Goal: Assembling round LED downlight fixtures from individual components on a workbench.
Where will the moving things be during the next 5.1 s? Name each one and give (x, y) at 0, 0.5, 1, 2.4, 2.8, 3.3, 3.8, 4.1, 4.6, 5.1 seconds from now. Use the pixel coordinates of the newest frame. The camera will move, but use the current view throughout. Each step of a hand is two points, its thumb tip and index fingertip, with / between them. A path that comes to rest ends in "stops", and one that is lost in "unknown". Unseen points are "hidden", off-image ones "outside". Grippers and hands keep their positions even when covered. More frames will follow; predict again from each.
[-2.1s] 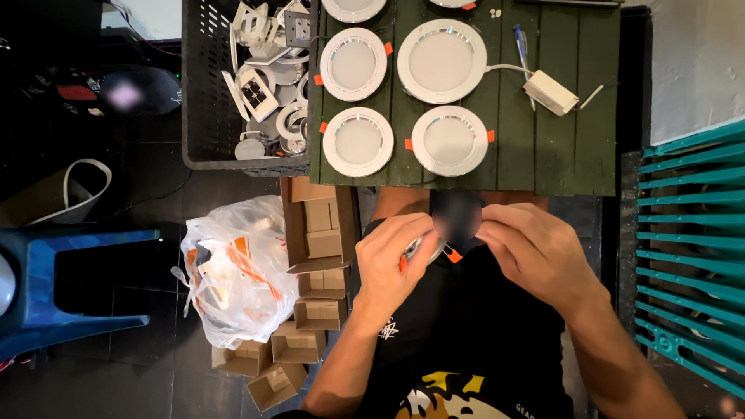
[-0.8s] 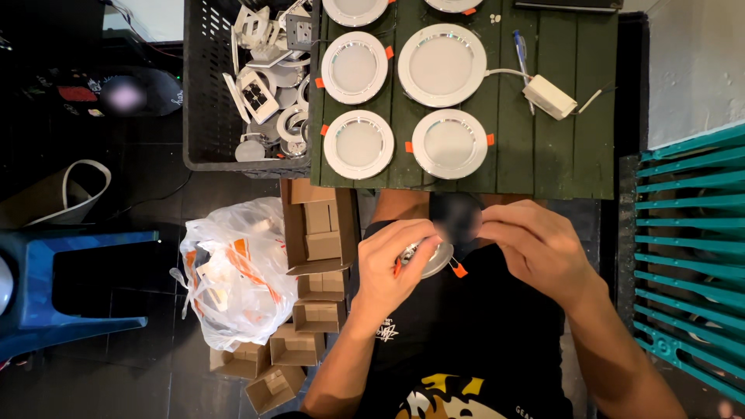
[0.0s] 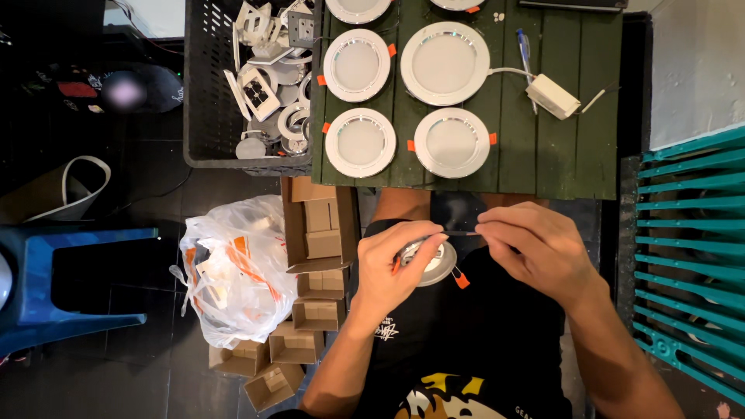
silver downlight housing with LED board, wire and orange clips: (430, 261) (434, 267) (432, 263) (448, 246) (450, 246) (452, 248) stops
left hand: (441, 234)/(442, 231) (444, 236)/(445, 229) (426, 222)/(431, 214) (469, 283)/(433, 204) (471, 273)/(441, 206) (470, 272)/(450, 217) (472, 277)/(453, 220) (471, 281)/(454, 221) (477, 277)/(445, 221) (467, 260)/(441, 229)
right hand: (485, 233)/(482, 229) (485, 229)/(481, 222) (462, 249)/(449, 225) (484, 256)/(489, 228) (467, 248)/(472, 230) (469, 242)/(466, 230) (472, 240)/(471, 233) (469, 244)/(472, 234) (468, 250)/(467, 235) (450, 240)/(452, 238)

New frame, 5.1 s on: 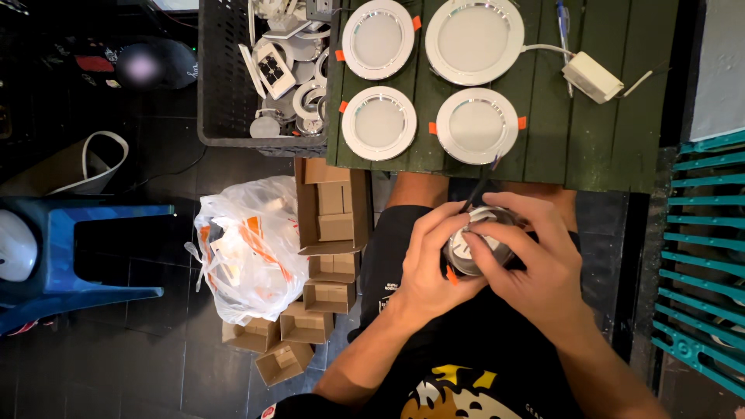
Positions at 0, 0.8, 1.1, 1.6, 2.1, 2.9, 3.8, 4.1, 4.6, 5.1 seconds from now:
silver downlight housing with LED board, wire and orange clips: (478, 241) (478, 238) (476, 235) (474, 237) (474, 239) (465, 234) (474, 240) (475, 239) (470, 235) (464, 233)
left hand: (490, 250)/(464, 216) (472, 240)/(463, 217) (483, 242)/(454, 213) (496, 262)/(449, 207) (475, 259)/(450, 208) (484, 262)/(438, 204) (476, 246)/(453, 213) (477, 245)/(454, 214) (481, 245)/(449, 209) (482, 251)/(439, 205)
right hand: (473, 228)/(475, 226) (473, 224)/(475, 228) (478, 229)/(479, 229) (493, 250)/(490, 240) (460, 274)/(469, 237) (464, 273)/(469, 248) (468, 234)/(469, 235) (467, 232)/(470, 236) (474, 236)/(472, 233) (475, 250)/(477, 229)

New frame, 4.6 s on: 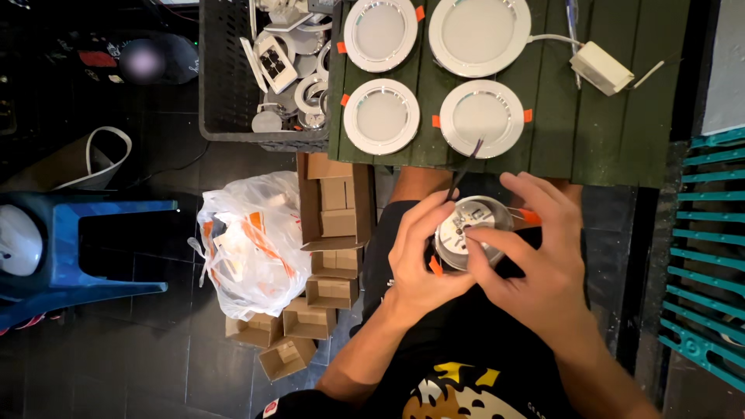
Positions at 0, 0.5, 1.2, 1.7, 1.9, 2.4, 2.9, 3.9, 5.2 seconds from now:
silver downlight housing with LED board, wire and orange clips: (473, 233) (466, 230) (468, 230) (469, 232) (469, 233) (474, 236) (475, 237) (486, 237) (492, 234)
left hand: (484, 243)/(451, 206) (485, 249)/(440, 202) (486, 255)/(441, 202) (488, 258)/(440, 203) (489, 264)/(439, 203) (482, 252)/(450, 206) (490, 254)/(449, 207) (507, 280)/(479, 194) (489, 255)/(486, 198)
right hand: (476, 234)/(475, 231) (477, 248)/(480, 226) (464, 263)/(458, 244) (461, 270)/(461, 247) (461, 270)/(459, 250) (471, 251)/(487, 213) (447, 287)/(447, 249) (515, 267)/(541, 224) (513, 255)/(536, 214)

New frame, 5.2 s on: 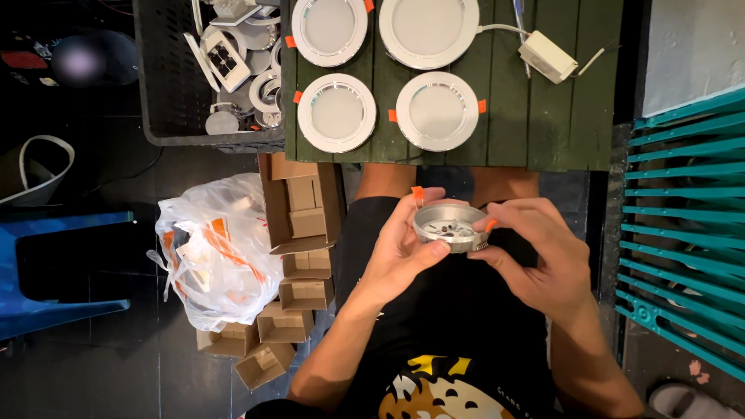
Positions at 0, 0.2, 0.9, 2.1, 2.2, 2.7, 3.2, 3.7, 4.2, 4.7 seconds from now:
silver downlight housing with LED board, wire and orange clips: (451, 227) (450, 227) (448, 226) (442, 222) (445, 220) (442, 219) (439, 215) (430, 207) (426, 207) (434, 211)
left hand: (448, 248)/(444, 191) (450, 250)/(447, 195) (450, 252)/(448, 195) (449, 238)/(428, 194) (452, 235)/(427, 186) (448, 229)/(435, 198) (448, 226)/(432, 201) (443, 216)/(419, 194) (444, 215)/(416, 193) (444, 222)/(422, 197)
right hand: (472, 246)/(490, 204) (472, 247)/(491, 206) (470, 247)/(490, 208) (488, 219)/(484, 212) (487, 216)/(484, 210) (486, 216)/(487, 208) (487, 218)/(494, 209) (475, 220)/(481, 215) (464, 217)/(472, 222) (482, 211)/(487, 210)

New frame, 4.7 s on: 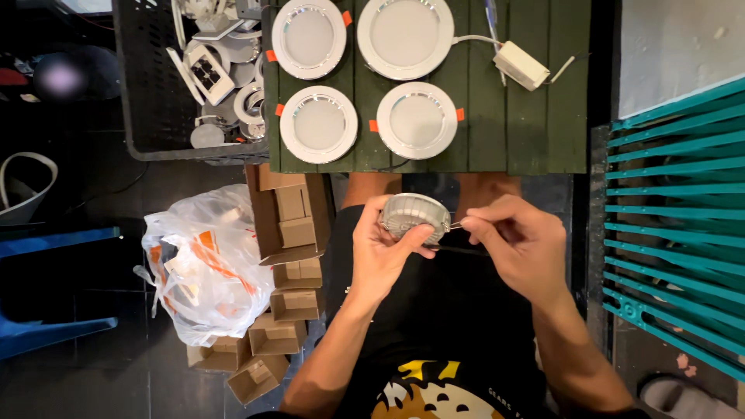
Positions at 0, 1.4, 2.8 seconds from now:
silver downlight housing with LED board, wire and orange clips: (416, 218) (409, 215) (412, 236)
left hand: (426, 228)/(405, 204) (424, 224)/(400, 200) (448, 276)/(420, 200)
right hand: (461, 217)/(466, 215) (455, 216)/(464, 215) (446, 259)/(444, 261)

